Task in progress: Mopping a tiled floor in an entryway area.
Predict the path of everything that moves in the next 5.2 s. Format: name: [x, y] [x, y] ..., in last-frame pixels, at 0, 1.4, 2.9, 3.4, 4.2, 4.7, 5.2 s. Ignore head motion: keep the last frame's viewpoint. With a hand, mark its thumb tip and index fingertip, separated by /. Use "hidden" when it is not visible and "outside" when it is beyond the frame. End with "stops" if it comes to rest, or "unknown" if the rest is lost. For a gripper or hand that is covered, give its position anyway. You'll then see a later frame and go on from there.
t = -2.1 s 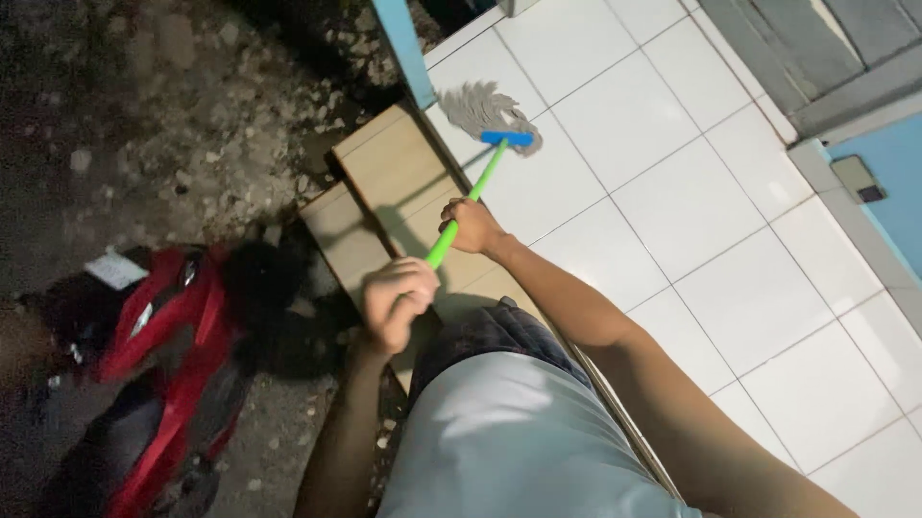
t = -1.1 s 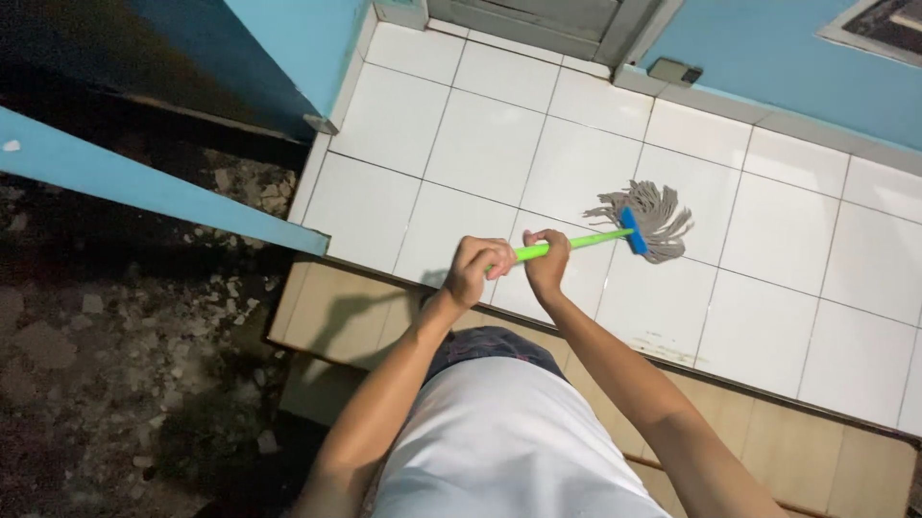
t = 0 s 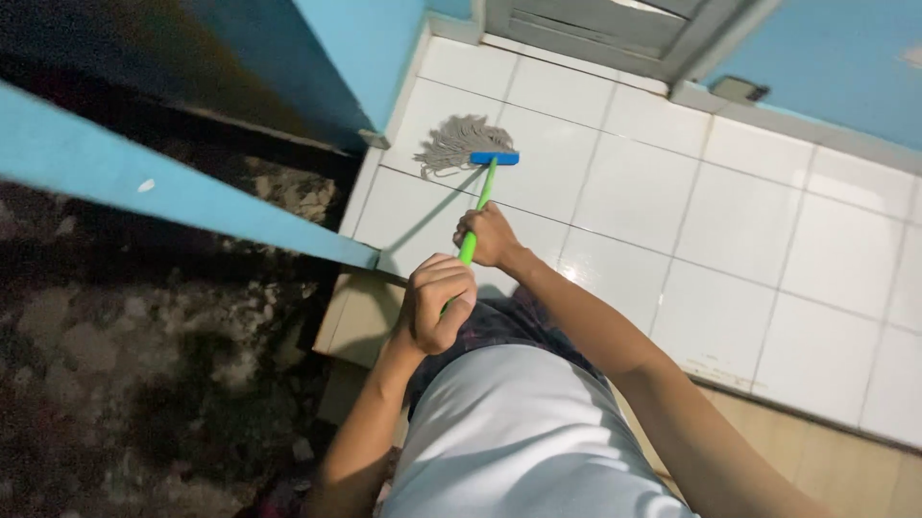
string mop with green handle: [487, 187] [559, 153] [519, 191] [582, 259] [601, 212] [585, 343] [505, 290]
left hand: [469, 295]/[460, 298] [559, 235]/[554, 254] [518, 280]/[518, 302] [657, 360]/[637, 371] [639, 294]/[630, 313] [721, 461]/[706, 473] [586, 417]/[582, 427]
right hand: [456, 239]/[464, 240] [512, 204]/[524, 211] [505, 264]/[494, 241] [554, 304]/[554, 298] [579, 286]/[571, 251] [562, 374]/[568, 360] [497, 329]/[502, 319]

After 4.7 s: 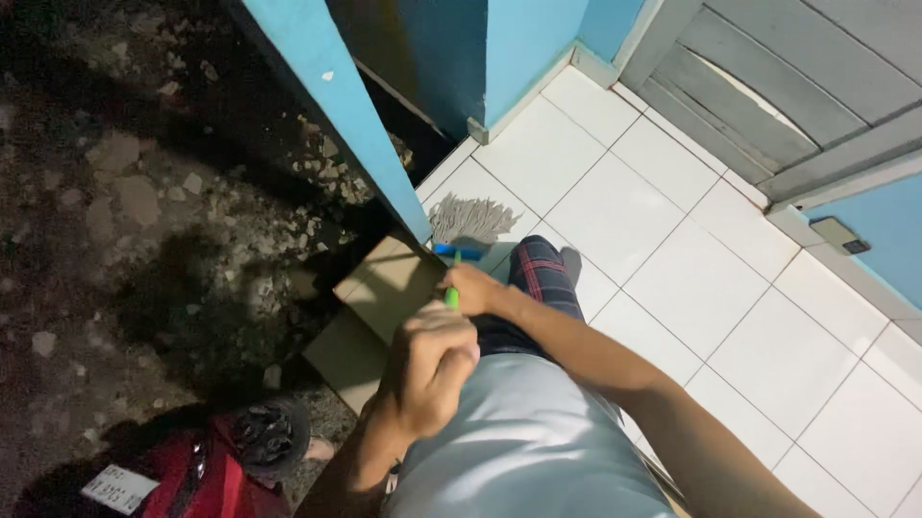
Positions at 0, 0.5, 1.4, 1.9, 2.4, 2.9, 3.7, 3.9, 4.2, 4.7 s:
string mop with green handle: [457, 260] [418, 187] [639, 335] [695, 394] [615, 300] [624, 322] [840, 422] [843, 462] [821, 475] [724, 413]
left hand: [472, 357]/[458, 366] [410, 307]/[403, 316] [566, 467]/[558, 454] [612, 402]/[602, 397] [598, 369]/[561, 372] [653, 493]/[622, 484] outside outside/[757, 515] outside outside
right hand: [439, 302]/[452, 295] [405, 236]/[415, 231] [568, 327]/[569, 332] [589, 354]/[633, 354] [534, 268]/[538, 282] [542, 331]/[553, 336] [755, 401]/[751, 404] [746, 423]/[744, 428] [726, 416]/[723, 426] [634, 395]/[641, 404]

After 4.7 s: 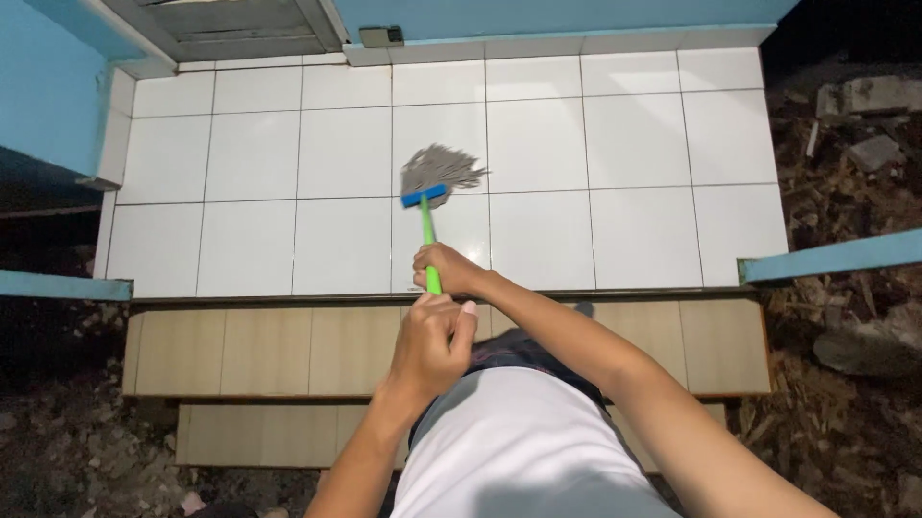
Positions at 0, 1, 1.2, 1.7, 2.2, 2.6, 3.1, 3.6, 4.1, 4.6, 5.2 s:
string mop with green handle: [428, 226] [650, 132] [746, 137] [759, 162] [603, 191] [549, 233] [730, 252] [788, 261] [560, 264] [523, 286] [731, 270]
left hand: [470, 309]/[453, 337] [720, 232]/[700, 239] [771, 242]/[745, 250] [725, 251]/[699, 256] [643, 305]/[617, 328] [658, 350]/[631, 361] [796, 424]/[761, 415] [750, 388]/[725, 378] [619, 399]/[585, 407] [585, 418]/[553, 422] [763, 409]/[734, 398]
right hand: [419, 279]/[435, 278] [622, 193]/[624, 189] [691, 196]/[694, 195] [664, 202]/[676, 208] [532, 240]/[551, 247] [529, 285]/[547, 287] [668, 299]/[681, 310] [696, 289]/[708, 298] [510, 295]/[523, 301] [487, 321]/[505, 323] [665, 285]/[674, 302]

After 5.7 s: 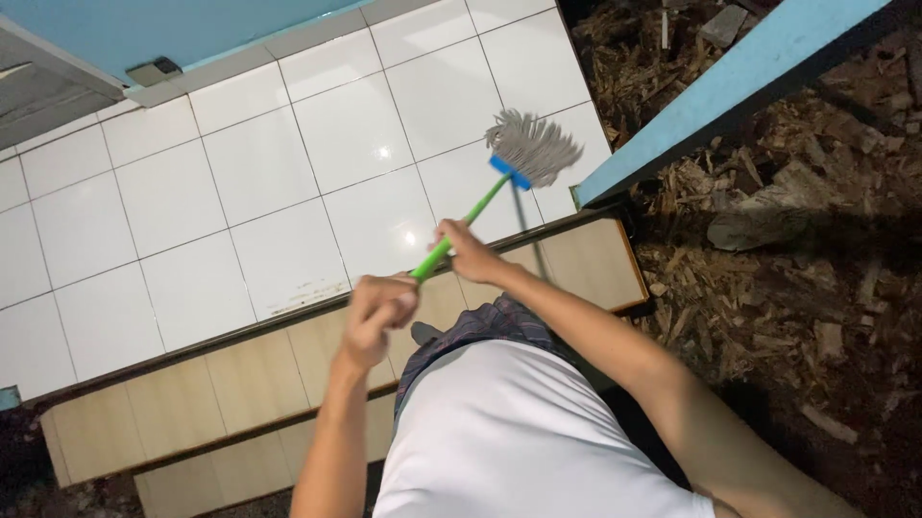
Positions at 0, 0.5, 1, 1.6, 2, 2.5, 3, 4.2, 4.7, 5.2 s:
string mop with green handle: [481, 204] [471, 212] [548, 160] [428, 224] [437, 246] [477, 243] [372, 264] [493, 211] [517, 206] [370, 246]
left hand: [401, 307]/[387, 318] [410, 293]/[392, 301] [466, 247]/[458, 257] [335, 309]/[327, 319] [392, 342]/[368, 347] [359, 310]/[359, 329] [218, 348]/[252, 381] [431, 328]/[422, 330] [429, 306]/[422, 315] [331, 371]/[325, 377]
right hand: [438, 252]/[441, 244] [432, 255]/[435, 256] [500, 210]/[502, 196] [387, 263]/[381, 244] [385, 268]/[409, 278] [422, 253]/[442, 266] [337, 295]/[349, 301] [461, 249]/[471, 253] [483, 259]/[480, 234] [366, 288]/[364, 261]

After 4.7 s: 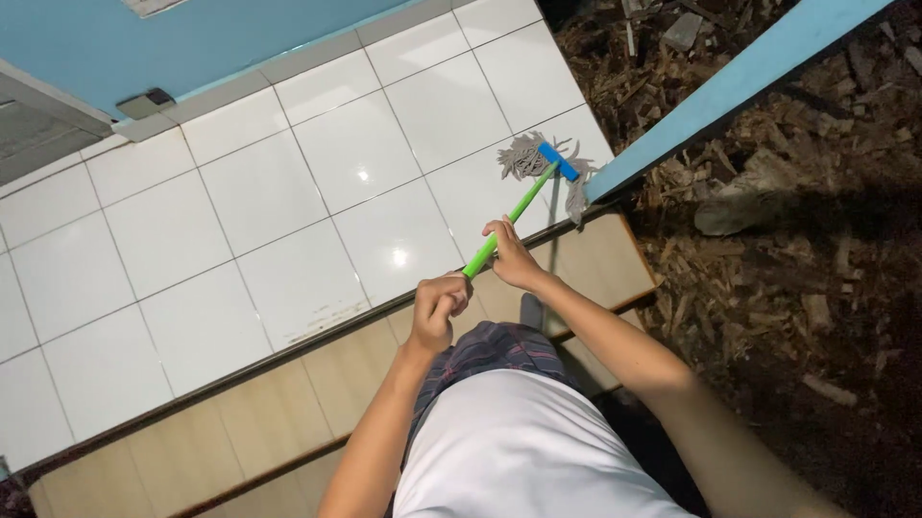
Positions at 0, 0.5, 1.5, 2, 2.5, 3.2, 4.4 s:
string mop with green handle: [526, 200] [391, 242] [482, 229] [566, 154] [477, 187] [399, 247] [567, 165]
left hand: [455, 297]/[447, 307] [377, 359]/[369, 367] [486, 334]/[475, 328] [525, 235]/[523, 244] [435, 272]/[439, 284] [407, 356]/[404, 357] [531, 257]/[532, 265]
right hand: [488, 257]/[484, 233] [378, 291]/[376, 264] [456, 276]/[474, 273] [523, 204]/[528, 197] [436, 258]/[435, 221] [386, 296]/[402, 294] [517, 220]/[527, 216]

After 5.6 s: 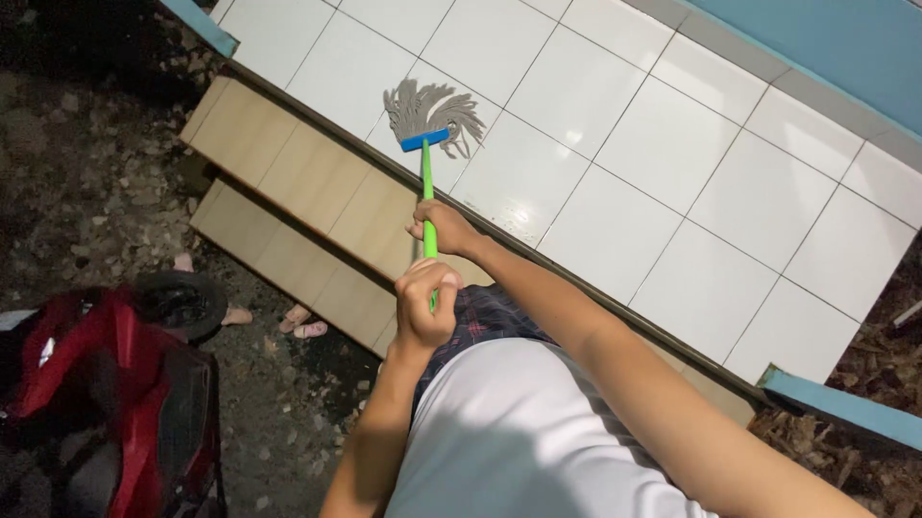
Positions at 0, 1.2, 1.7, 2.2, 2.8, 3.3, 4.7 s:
string mop with green handle: [428, 178] [716, 219] [578, 182] [624, 199] outside outside [534, 178]
left hand: [448, 277]/[451, 288] [595, 152]/[590, 194] [388, 85]/[401, 147] [542, 138]/[510, 167] [798, 263]/[763, 267] [782, 268]/[751, 279] [491, 236]/[482, 269]
right hand: [410, 229]/[424, 227] [640, 204]/[646, 220] [492, 186]/[488, 178] [527, 198]/[523, 189] [804, 285]/[796, 284] [792, 265]/[798, 279] [456, 205]/[474, 213]

